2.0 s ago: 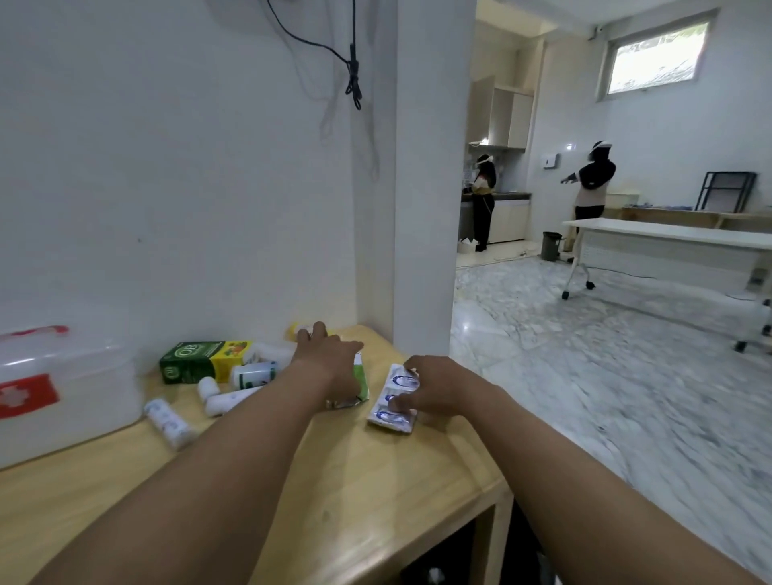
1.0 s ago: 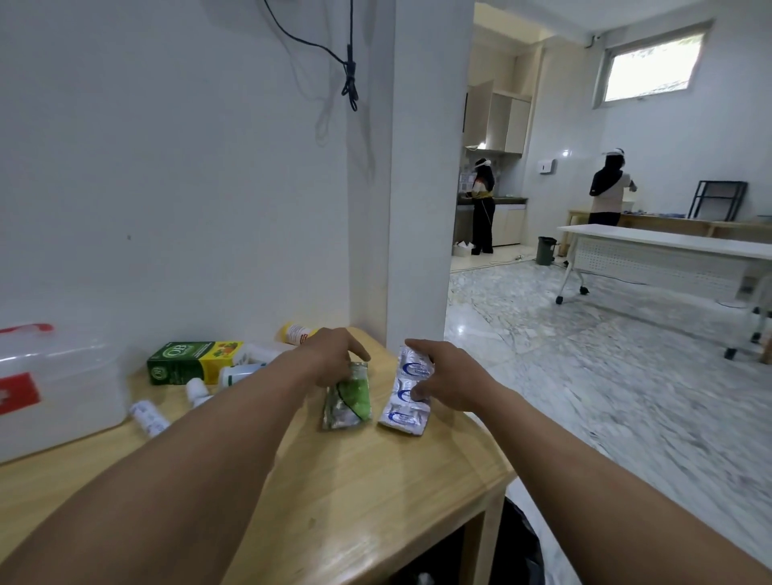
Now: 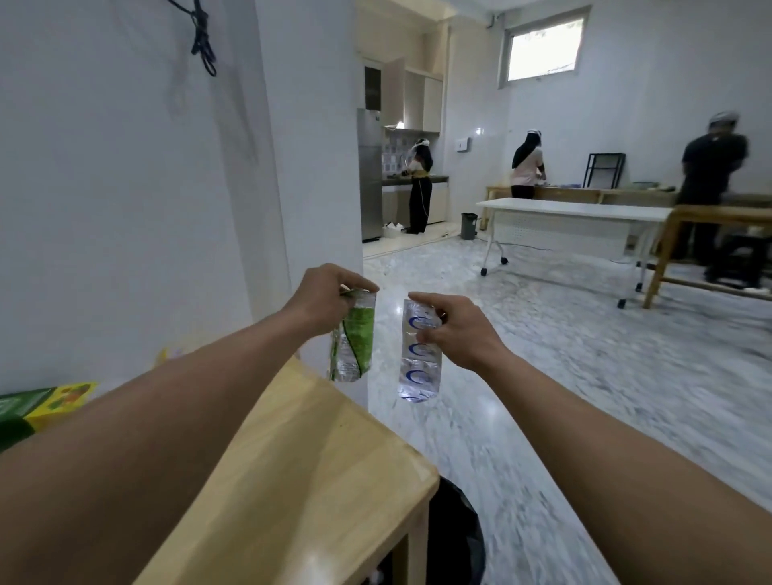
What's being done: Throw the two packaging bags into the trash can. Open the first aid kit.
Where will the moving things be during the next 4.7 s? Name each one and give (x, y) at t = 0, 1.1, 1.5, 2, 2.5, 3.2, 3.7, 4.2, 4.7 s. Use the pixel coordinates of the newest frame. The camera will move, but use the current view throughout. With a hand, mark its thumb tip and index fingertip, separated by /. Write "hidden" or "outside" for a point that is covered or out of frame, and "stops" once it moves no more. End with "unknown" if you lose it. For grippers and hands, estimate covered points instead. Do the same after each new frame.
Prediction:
green and silver packaging bag: (352, 337) (399, 464) hidden hidden hidden hidden hidden hidden hidden
white and blue packaging bag: (420, 350) (425, 500) hidden hidden hidden hidden hidden hidden hidden
left hand: (345, 299)/(372, 289) (401, 407)/(421, 393) (401, 381)/(406, 360) (272, 340)/(266, 309) outside outside outside outside outside
right hand: (421, 341)/(410, 295) (441, 460)/(437, 435) (431, 400)/(436, 386) (332, 333)/(353, 308) outside/(69, 314) outside outside outside outside

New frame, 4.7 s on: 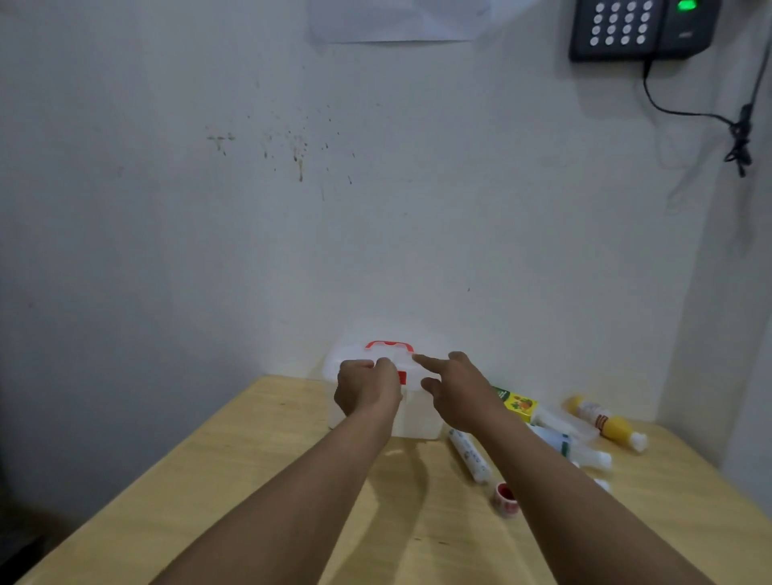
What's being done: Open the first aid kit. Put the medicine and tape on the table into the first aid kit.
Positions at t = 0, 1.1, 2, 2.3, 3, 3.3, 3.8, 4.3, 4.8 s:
green and yellow medicine box: (515, 404) (515, 404) (515, 404) (486, 404) (497, 352) (442, 357) (405, 386) (408, 394) (408, 394)
left hand: (378, 366)/(376, 368) (333, 323)/(338, 329) (378, 343)/(367, 325) (390, 379)/(381, 356) (378, 376)/(371, 355) (371, 378)/(366, 355) (372, 378)/(367, 356) (371, 377)/(369, 358) (392, 385)/(388, 361)
right hand: (435, 381)/(414, 354) (436, 340)/(451, 318) (456, 348)/(467, 330) (506, 408)/(508, 399) (516, 350)/(523, 329) (458, 346)/(463, 332) (407, 379)/(411, 361) (427, 364)/(424, 368) (527, 385)/(519, 371)

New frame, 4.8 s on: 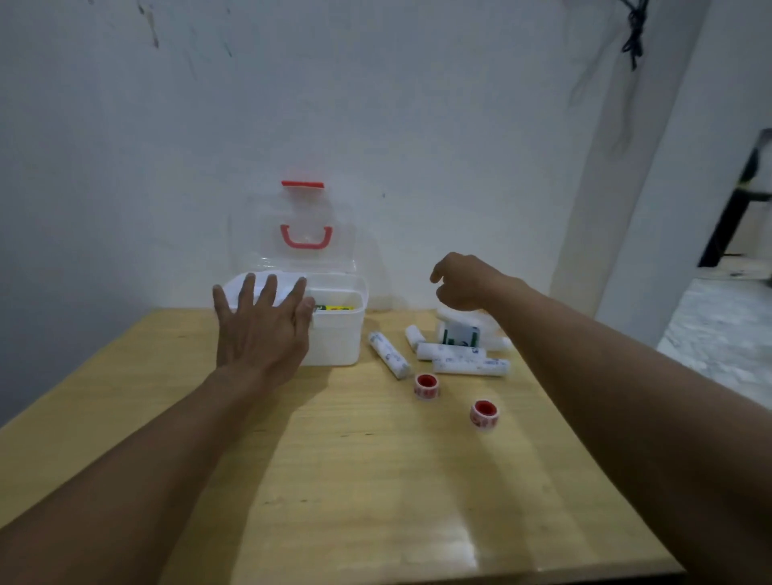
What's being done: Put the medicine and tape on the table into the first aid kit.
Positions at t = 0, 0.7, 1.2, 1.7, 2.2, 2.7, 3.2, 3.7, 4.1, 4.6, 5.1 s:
plain white gauze roll: (458, 315) (458, 315) (464, 304) (421, 258) (311, 288) (306, 297) hidden hidden hidden hidden hidden
printed white bandage roll: (388, 355) (388, 355) (388, 355) (388, 355) (388, 355) (388, 355) (388, 355) (388, 355) (388, 355) (395, 348) (398, 280)
left hand: (307, 297)/(301, 275) (307, 300)/(304, 281) (305, 303)/(304, 285) (275, 290)/(269, 270) (267, 296)/(272, 279) (266, 296)/(273, 280) (267, 297)/(273, 280) (278, 292)/(279, 274) (288, 303)/(291, 283) (289, 302)/(293, 283) (272, 294)/(271, 275)
right hand: (443, 286)/(435, 275) (474, 319)/(476, 312) (468, 322)/(478, 305) (432, 271)/(442, 258) (342, 292)/(355, 276) (325, 299)/(333, 286) (327, 284)/(324, 292) (370, 252)/(366, 256) (388, 328)/(415, 322) (377, 346)/(398, 334) (384, 284)/(392, 266)

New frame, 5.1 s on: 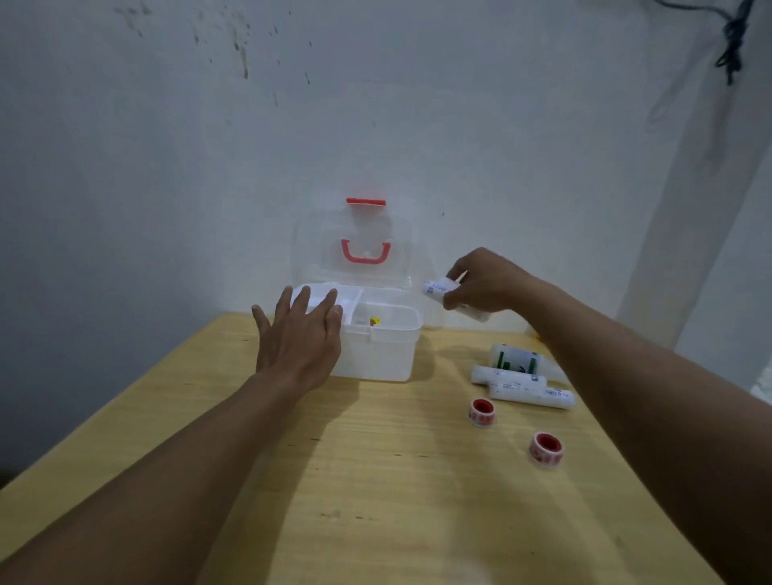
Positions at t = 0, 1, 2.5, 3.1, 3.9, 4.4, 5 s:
printed white bandage roll: (456, 299) (389, 313) hidden hidden hidden hidden hidden
pair of printed white bandage rolls: (521, 387) (521, 387) (518, 389) (483, 326) (386, 320) hidden hidden
left hand: (333, 306)/(332, 287) (326, 304)/(329, 289) (364, 318)/(361, 299) (333, 308)/(333, 289) (337, 308)/(339, 288) (335, 307)/(336, 290) (363, 315)/(359, 297)
right hand: (442, 303)/(449, 284) (376, 323)/(369, 324) (531, 408)/(518, 376) (484, 343)/(487, 321) (382, 322)/(378, 314) (388, 311)/(378, 313) (530, 362)/(526, 337)

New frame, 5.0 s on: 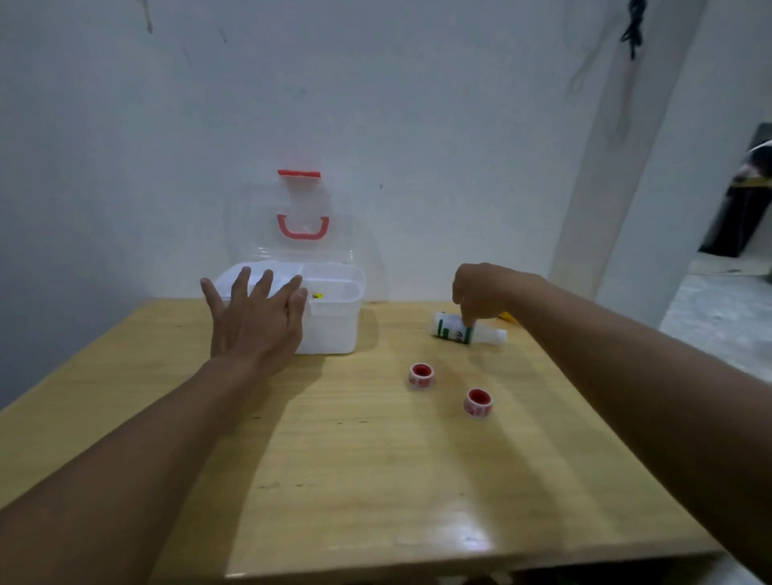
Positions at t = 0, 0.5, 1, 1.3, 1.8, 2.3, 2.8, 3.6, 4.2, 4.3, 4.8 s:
white bottle with green label: (463, 329) (448, 316) (382, 249) (332, 246) (334, 282) (341, 277) stops
yellow bottle with white cap: (508, 317) (508, 317) (508, 317) (508, 317) (508, 317) (508, 317) (497, 298) (498, 295) (383, 239) (364, 237) (332, 271)
left hand: (299, 290)/(296, 273) (295, 287)/(293, 270) (283, 287)/(284, 272) (282, 287)/(285, 273) (281, 287)/(285, 274) (298, 283)/(292, 267) (302, 290)/(297, 277) (302, 290)/(299, 282) (280, 287)/(282, 283) stops
right hand: (466, 326)/(463, 303) (472, 312)/(477, 306) (389, 211)/(390, 203) (338, 214)/(339, 203) (337, 267)/(335, 254) (395, 248)/(388, 241) (494, 300)/(510, 293) (493, 265)/(486, 255) (396, 210)/(382, 201) (377, 206)/(363, 198) (340, 254)/(329, 249)

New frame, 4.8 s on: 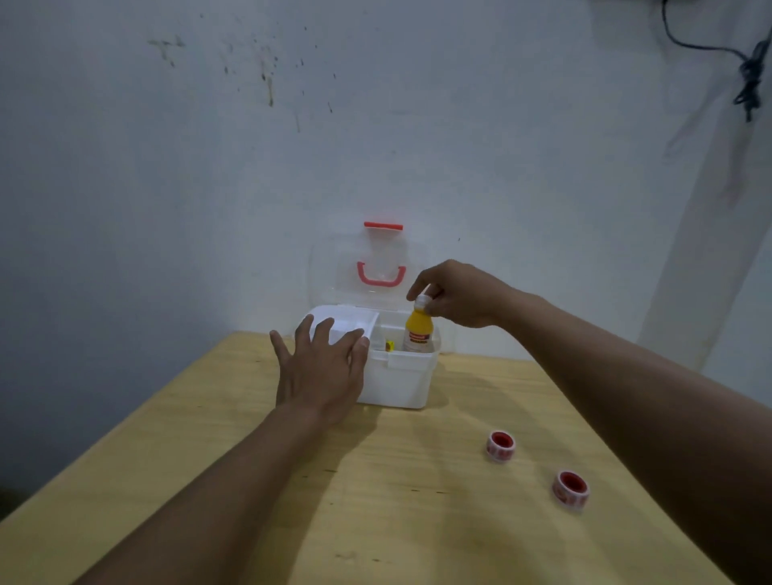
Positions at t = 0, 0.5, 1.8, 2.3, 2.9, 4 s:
red and white tape roll: (499, 445) (499, 445) (499, 445) (499, 445) (490, 443) (346, 294)
red and white tape roll: (571, 489) (571, 489) (571, 489) (571, 489) (520, 467) (365, 304)
left hand: (359, 338)/(360, 326) (359, 338)/(360, 329) (360, 342)/(356, 318) (369, 352)/(356, 322) (364, 354)/(355, 322) (338, 362)/(324, 316)
right hand: (420, 307)/(409, 301) (425, 312)/(412, 310) (456, 338)/(431, 319) (540, 475)/(505, 413) (497, 451)/(490, 433) (341, 299)/(346, 293)

